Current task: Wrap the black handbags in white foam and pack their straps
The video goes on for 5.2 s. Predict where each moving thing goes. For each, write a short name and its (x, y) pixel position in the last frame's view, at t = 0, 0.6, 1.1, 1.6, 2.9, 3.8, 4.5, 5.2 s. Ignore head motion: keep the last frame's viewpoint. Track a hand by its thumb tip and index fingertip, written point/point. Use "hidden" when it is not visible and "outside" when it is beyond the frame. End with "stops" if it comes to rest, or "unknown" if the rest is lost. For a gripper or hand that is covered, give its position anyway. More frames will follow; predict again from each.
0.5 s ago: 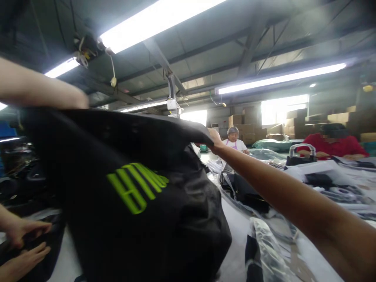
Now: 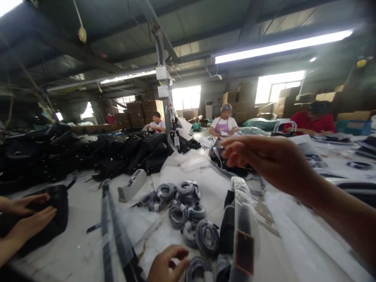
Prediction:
black handbag with plastic-wrapped handle: (236, 235) (236, 235) (284, 268) (279, 237) (276, 264) (276, 256) (277, 258) (277, 247)
coiled strap in plastic wrap: (199, 271) (199, 255) (202, 208) (250, 190) (248, 220) (236, 210) (267, 216) (272, 233)
left hand: (187, 258)/(188, 250) (204, 281)/(207, 256) (196, 206)/(196, 198) (231, 199)/(249, 196) (248, 199)/(249, 220) (255, 211)/(240, 214) (263, 210)/(244, 202) (262, 212)/(246, 204)
right hand: (233, 151)/(222, 148) (269, 269)/(248, 254) (271, 217)/(250, 227) (278, 205)/(248, 218) (262, 223)/(257, 229) (271, 207)/(273, 218) (304, 216)/(269, 203) (285, 233)/(260, 216)

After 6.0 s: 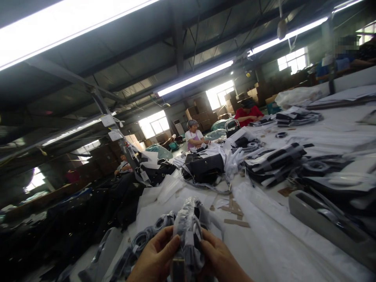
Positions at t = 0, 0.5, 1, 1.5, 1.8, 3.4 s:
black handbag with plastic-wrapped handle: (189, 262) (189, 263) (198, 259) (192, 257) (191, 259) (195, 275)
coiled strap in plastic wrap: (192, 247) (191, 244) (189, 242) (185, 238) (183, 235) (191, 230)
small brown cardboard strip: (237, 222) (237, 222) (233, 222) (231, 222) (228, 221) hidden
left hand: (180, 235)/(183, 229) (180, 235)/(182, 231) (177, 236)/(185, 237) (175, 234)/(183, 230) (175, 233)/(182, 228) (188, 244)/(180, 236)
right hand: (193, 237)/(186, 234) (195, 235)/(187, 224) (212, 222)/(209, 227) (233, 222)/(234, 218) (230, 219)/(232, 218) (193, 233)/(193, 238)

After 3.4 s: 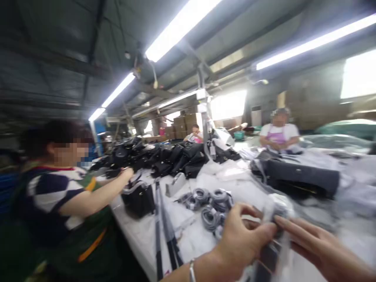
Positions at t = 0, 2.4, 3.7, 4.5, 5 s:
black handbag with plastic-wrapped handle: (275, 255) (295, 262) (318, 276) hidden hidden
coiled strap in plastic wrap: (280, 219) (299, 230) (290, 238) hidden hidden
left hand: (283, 228)/(259, 214) (266, 234)/(273, 221) unknown
right hand: (283, 224)/(275, 227) (284, 236)/(280, 228) (313, 249)/(304, 237) unknown

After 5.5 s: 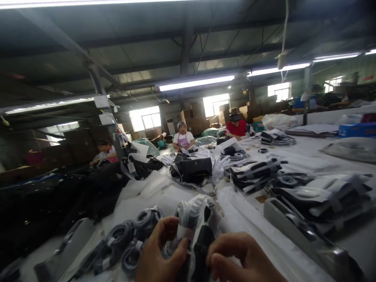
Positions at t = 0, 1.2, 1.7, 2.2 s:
coiled strap in plastic wrap: (179, 239) hidden hidden (185, 231)

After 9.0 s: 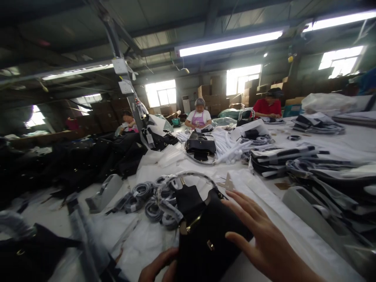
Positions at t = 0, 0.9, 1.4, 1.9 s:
black handbag with plastic-wrapped handle: (209, 239) (207, 228) (207, 224) (202, 234)

